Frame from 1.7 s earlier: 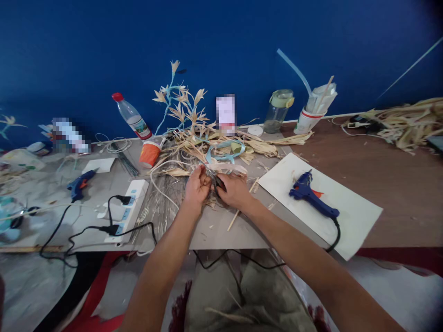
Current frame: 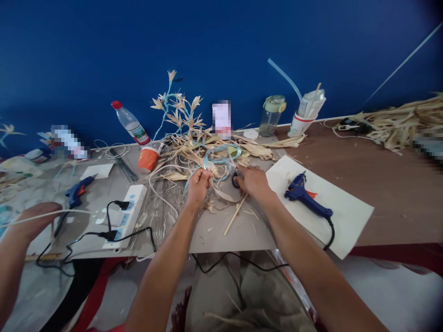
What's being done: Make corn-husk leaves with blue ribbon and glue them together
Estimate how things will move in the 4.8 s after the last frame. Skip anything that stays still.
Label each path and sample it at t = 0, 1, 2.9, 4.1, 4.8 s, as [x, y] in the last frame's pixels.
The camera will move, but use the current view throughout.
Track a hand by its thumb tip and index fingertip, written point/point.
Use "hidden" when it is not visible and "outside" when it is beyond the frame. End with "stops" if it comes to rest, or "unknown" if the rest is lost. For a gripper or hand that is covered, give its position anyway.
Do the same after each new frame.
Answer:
black-handled scissors: [235, 175] hidden [251, 166] stops
pale corn-husk strip: hidden hidden [226, 188] [193, 161] [195, 143]
left hand: [208, 171]/[211, 176] [218, 176]/[217, 177] unknown
right hand: [236, 177]/[238, 166] [226, 174]/[221, 169] [236, 191]/[222, 178] [245, 163]/[242, 153] [261, 153]/[264, 147]

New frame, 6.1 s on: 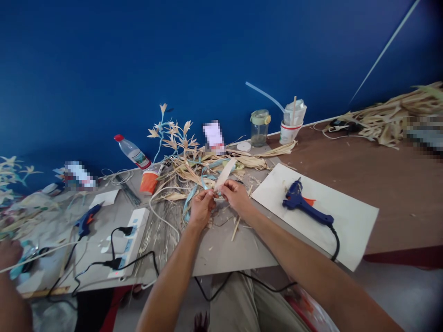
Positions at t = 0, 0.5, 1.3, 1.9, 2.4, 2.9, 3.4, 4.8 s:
pale corn-husk strip: [224, 174] [224, 174] [223, 173] [225, 175] [212, 172] stops
left hand: [213, 190]/[214, 193] [217, 194]/[217, 196] [219, 194]/[220, 201] [218, 194]/[220, 198] [210, 190]/[212, 193] [208, 189]/[210, 193] unknown
right hand: [219, 186]/[222, 191] [219, 187]/[222, 192] [218, 187]/[220, 192] [223, 183]/[225, 187] [234, 179]/[232, 176] [230, 182]/[229, 182] [215, 196]/[216, 180] [234, 193]/[232, 186]

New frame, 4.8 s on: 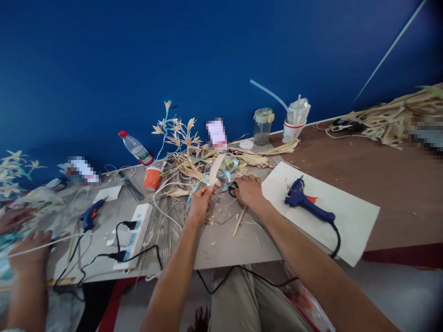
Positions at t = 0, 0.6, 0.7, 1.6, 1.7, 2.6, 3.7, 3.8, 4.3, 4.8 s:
black-handled scissors: [232, 187] [232, 187] [232, 187] [232, 194] [232, 193] [211, 203] [213, 202] [213, 202] [231, 189] [233, 192]
pale corn-husk strip: [215, 170] [213, 170] [213, 170] [212, 170] [212, 171] [193, 164] [207, 165] [208, 165] [212, 170] [211, 171]
left hand: [212, 187]/[215, 190] [211, 186]/[212, 189] [211, 186]/[212, 189] [211, 186]/[212, 189] [211, 186]/[212, 189] [200, 184]/[201, 186] [205, 186]/[204, 189] stops
right hand: [236, 190]/[234, 183] [239, 191]/[237, 186] [239, 190]/[237, 187] [244, 186]/[242, 188] [244, 188]/[242, 189] [219, 194]/[217, 195] [222, 207]/[212, 196] [222, 208]/[212, 195] [227, 191]/[223, 191] [231, 195]/[228, 197]

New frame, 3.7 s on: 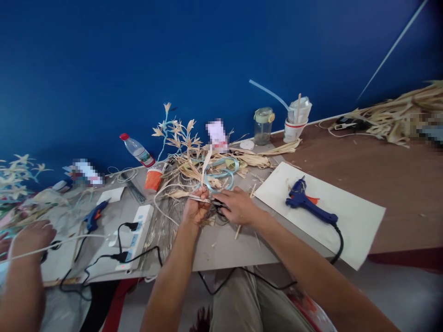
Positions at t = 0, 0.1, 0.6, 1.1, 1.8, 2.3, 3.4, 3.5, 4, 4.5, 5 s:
black-handled scissors: [213, 203] [213, 203] [230, 191] [233, 193] [228, 193] [227, 194] [229, 194] [229, 194] [236, 179] [232, 182] [239, 174]
pale corn-husk strip: [206, 166] [207, 166] [211, 172] [210, 172] [217, 173] [218, 175] [218, 175] [218, 175] [212, 186] [224, 195] [224, 197]
left hand: [204, 188]/[203, 191] [206, 188]/[205, 191] [208, 187]/[209, 191] [205, 188]/[206, 192] [211, 192]/[211, 196] [211, 194]/[212, 197] [212, 195]/[212, 199] [212, 195]/[212, 199] [213, 191]/[213, 196] [223, 200]/[222, 204] [222, 200]/[222, 201]
right hand: [222, 208]/[212, 197] [222, 210]/[212, 197] [226, 193]/[222, 192] [230, 196]/[227, 198] [225, 198]/[223, 197] [224, 198]/[224, 198] [226, 199]/[226, 200] [226, 200]/[226, 200] [230, 185]/[230, 175] [226, 189]/[226, 179] [233, 180]/[234, 171]

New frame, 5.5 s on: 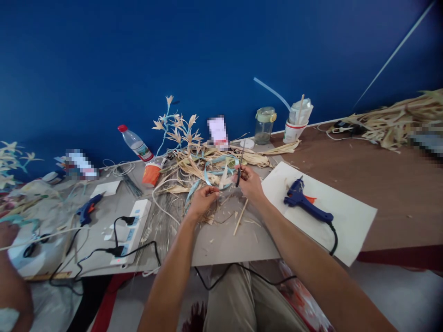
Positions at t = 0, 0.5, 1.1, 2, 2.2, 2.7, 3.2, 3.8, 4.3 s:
black-handled scissors: [239, 171] [233, 175] [226, 180] [225, 186] [221, 187] [220, 193] [219, 194] stops
pale corn-husk strip: [215, 189] [222, 187] [217, 186] [213, 183] [208, 183] [205, 186] stops
left hand: [220, 194]/[219, 192] [220, 190]/[217, 190] [213, 185]/[211, 187] [208, 183]/[206, 187] [206, 183]/[202, 185] [204, 182]/[199, 185] [207, 184]/[202, 189] stops
right hand: [233, 175]/[235, 168] [227, 181]/[228, 172] [222, 187]/[222, 176] [220, 189]/[218, 183] [219, 195]/[217, 188] [217, 201]/[218, 198] [218, 202]/[218, 200] stops

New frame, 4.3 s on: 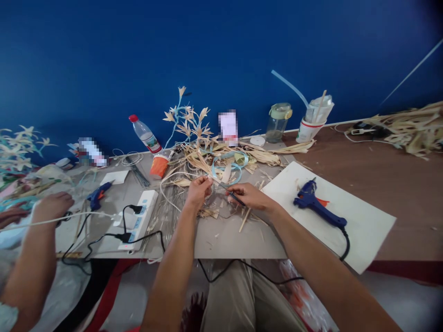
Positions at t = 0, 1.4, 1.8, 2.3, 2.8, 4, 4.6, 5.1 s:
black-handled scissors: [229, 192] [244, 174] [246, 173] [241, 180] [238, 187] [238, 191] [237, 184] [240, 177]
pale corn-husk strip: [213, 183] [234, 188] [230, 184] [216, 183] [215, 183] [216, 186] [214, 182] [226, 185]
left hand: [215, 179]/[209, 183] [233, 194]/[231, 194] [229, 185]/[226, 189] [216, 179]/[212, 183] [213, 182]/[211, 184] [213, 187]/[212, 189] [213, 178]/[210, 182] [223, 185]/[221, 189]
right hand: [228, 200]/[225, 197] [233, 180]/[238, 172] [236, 178]/[242, 171] [236, 182]/[233, 179] [237, 194]/[233, 193] [240, 200]/[236, 199] [234, 189]/[230, 187] [232, 185]/[233, 172]

